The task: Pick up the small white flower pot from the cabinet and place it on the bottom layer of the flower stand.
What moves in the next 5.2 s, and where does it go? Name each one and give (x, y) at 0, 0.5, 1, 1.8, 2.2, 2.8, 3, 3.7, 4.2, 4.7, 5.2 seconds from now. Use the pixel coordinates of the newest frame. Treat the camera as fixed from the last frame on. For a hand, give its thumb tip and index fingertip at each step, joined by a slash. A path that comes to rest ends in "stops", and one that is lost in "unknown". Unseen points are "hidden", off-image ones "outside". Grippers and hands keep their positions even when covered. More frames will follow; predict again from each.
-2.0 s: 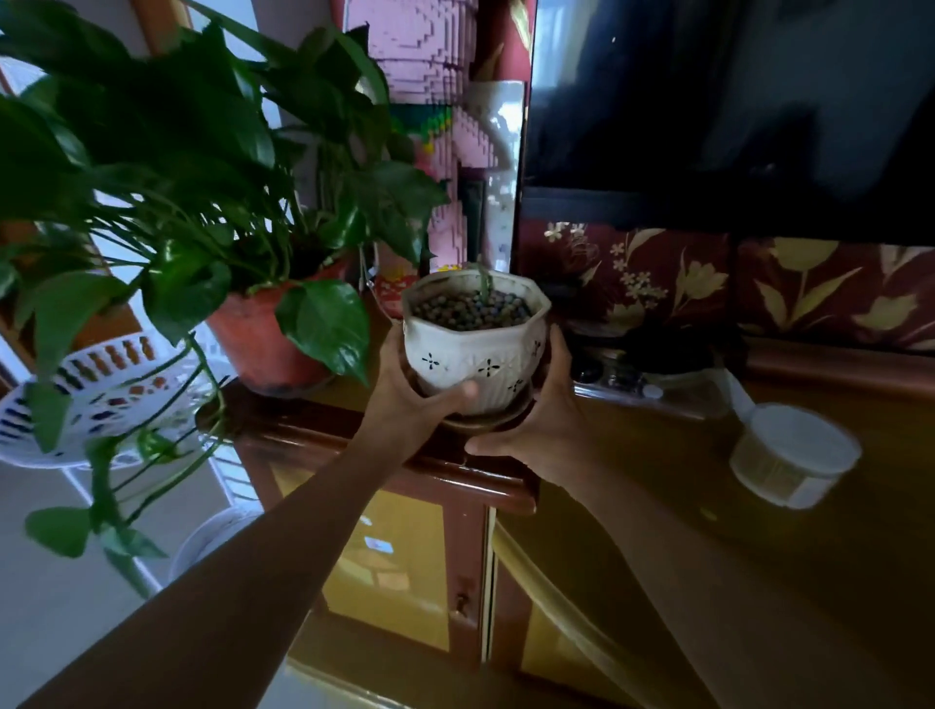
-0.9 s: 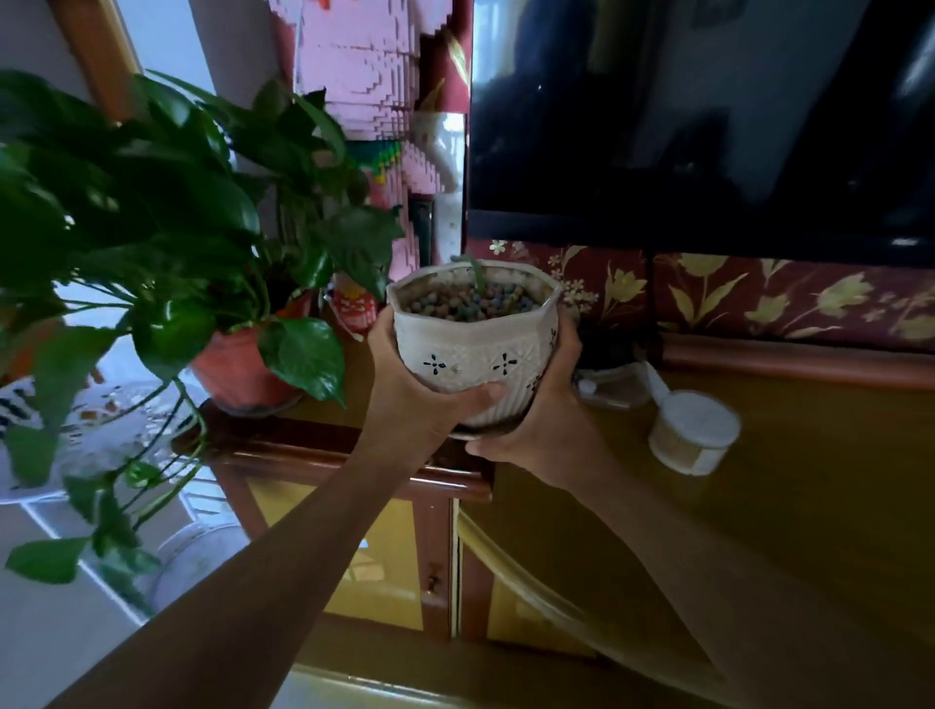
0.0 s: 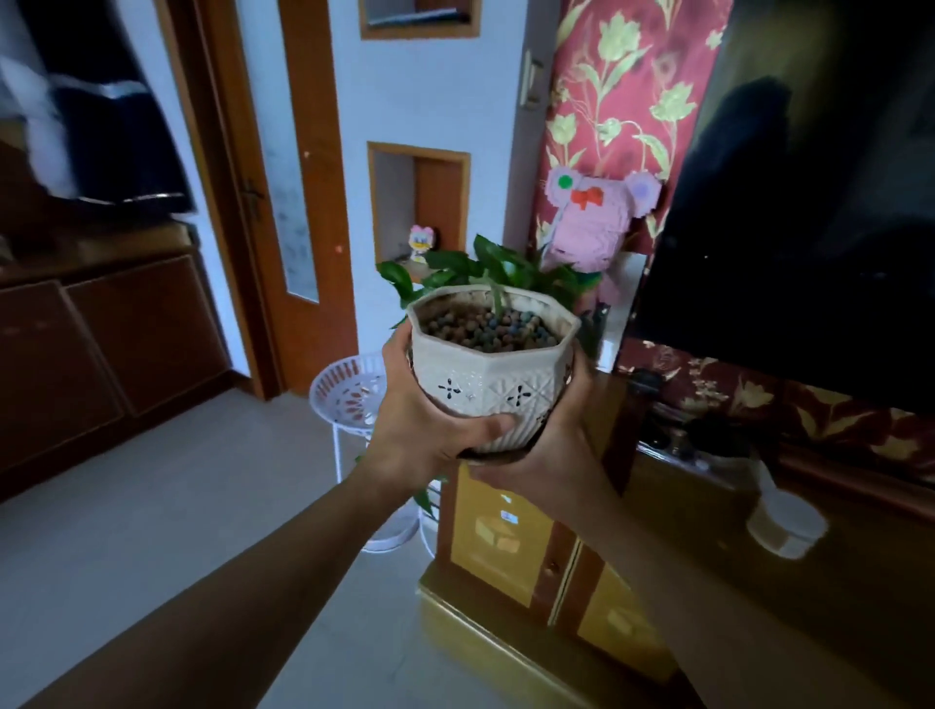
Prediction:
small white flower pot: (491, 365) (184, 392) (163, 404) (248, 454) (265, 480) (319, 531) (338, 537) (379, 506) stops
left hand: (514, 429)/(434, 319) (178, 466)/(119, 337) (160, 459)/(125, 367) (239, 493)/(230, 432) (258, 518)/(245, 462) (320, 564)/(302, 511) (337, 567)/(321, 515) (380, 528)/(366, 489) (385, 515)/(366, 482) (382, 519)/(366, 486) (381, 523)/(366, 490)
right hand: (469, 468)/(564, 340) (174, 501)/(288, 364) (145, 484)/(245, 377) (226, 507)/(293, 443) (249, 528)/(311, 470) (302, 569)/(351, 519) (325, 573)/(368, 525) (368, 536)/(404, 493) (374, 525)/(405, 482) (378, 526)/(401, 487) (383, 525)/(402, 490)

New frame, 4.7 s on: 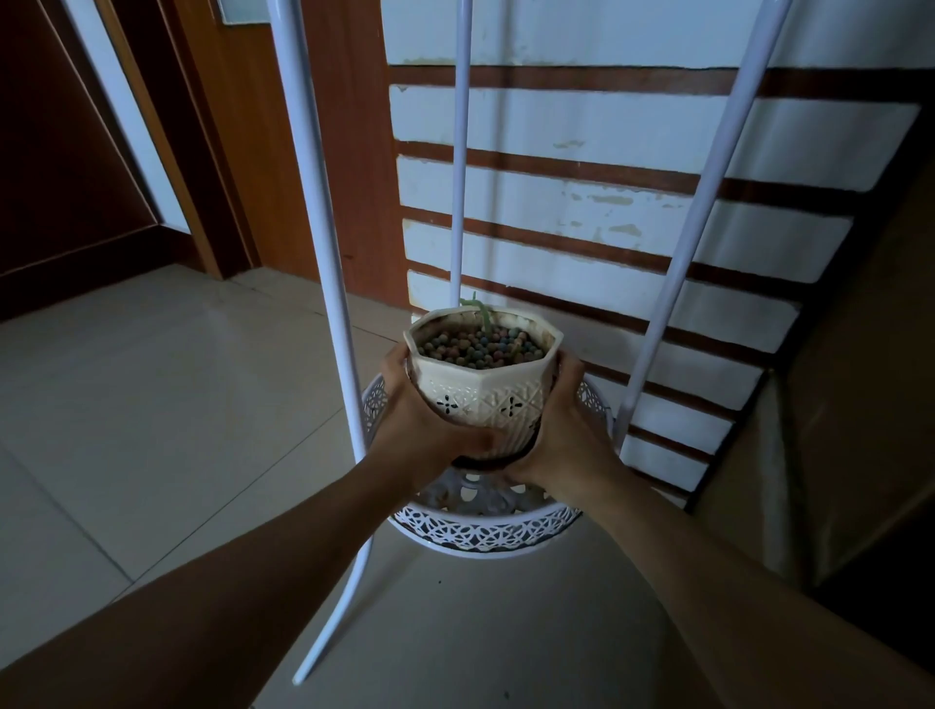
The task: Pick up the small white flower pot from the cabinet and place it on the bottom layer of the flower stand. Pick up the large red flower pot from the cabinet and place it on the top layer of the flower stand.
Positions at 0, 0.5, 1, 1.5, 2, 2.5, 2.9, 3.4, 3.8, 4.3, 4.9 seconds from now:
left hand: (503, 443)/(430, 339) (499, 459)/(432, 355) (484, 386)/(440, 348) (425, 367)/(427, 353) (426, 366)/(430, 352) (454, 369)/(439, 358) (447, 328)/(424, 348) unknown
right hand: (482, 468)/(546, 340) (499, 466)/(549, 353) (567, 364)/(545, 368) (532, 380)/(519, 370) (535, 374)/(526, 366) (526, 365)/(547, 357) (524, 301)/(582, 334) unknown

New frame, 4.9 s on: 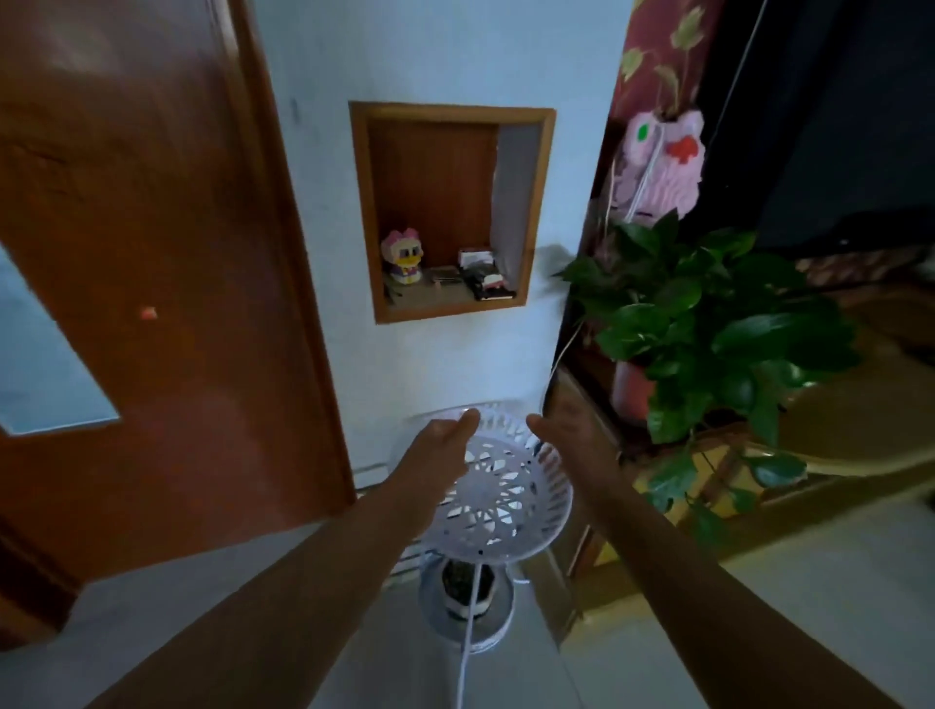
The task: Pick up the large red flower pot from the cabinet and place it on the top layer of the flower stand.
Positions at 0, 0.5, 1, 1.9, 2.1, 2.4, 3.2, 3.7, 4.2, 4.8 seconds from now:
large red flower pot with leafy plant: (637, 390) (637, 390) (637, 390) (637, 390) (637, 390) (656, 386) (660, 385) (674, 333) (593, 340) (513, 456)
left hand: (473, 406)/(478, 437) (499, 352)/(487, 365) (505, 354)/(510, 352) (582, 381)/(594, 348) (599, 389)/(611, 346) (620, 390)/(635, 345) (627, 396)/(644, 346) (637, 342)/(651, 268) (533, 345)/(574, 266) (437, 466)/(497, 383)
right hand: (527, 418)/(543, 405) (533, 368)/(559, 364) (514, 366)/(564, 377) (567, 403)/(638, 403) (563, 389)/(649, 388) (597, 405)/(673, 388) (603, 401)/(688, 388) (602, 350)/(718, 324) (505, 350)/(618, 318) (431, 457)/(523, 470)

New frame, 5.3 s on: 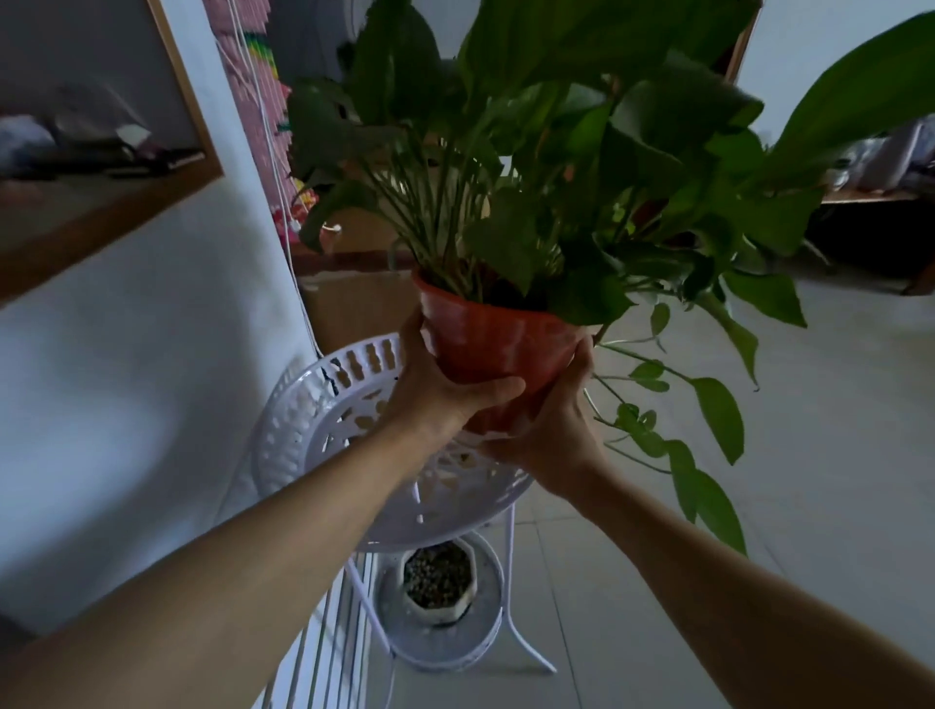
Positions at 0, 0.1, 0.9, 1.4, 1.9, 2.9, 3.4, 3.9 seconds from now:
large red flower pot with leafy plant: (497, 355) (483, 360) (407, 396) (402, 403) (406, 408) (416, 406) (414, 413) (406, 429)
left hand: (520, 389)/(434, 298) (498, 390)/(427, 310) (421, 425)/(352, 360) (416, 436)/(367, 374) (425, 450)/(366, 386) (412, 431)/(381, 396) (423, 448)/(376, 412) (407, 503)/(346, 438)
right hand: (463, 435)/(582, 319) (463, 444)/(563, 328) (408, 461)/(448, 348) (432, 442)/(463, 358) (436, 435)/(467, 365) (433, 463)/(473, 376) (435, 449)/(469, 379) (422, 526)/(470, 410)

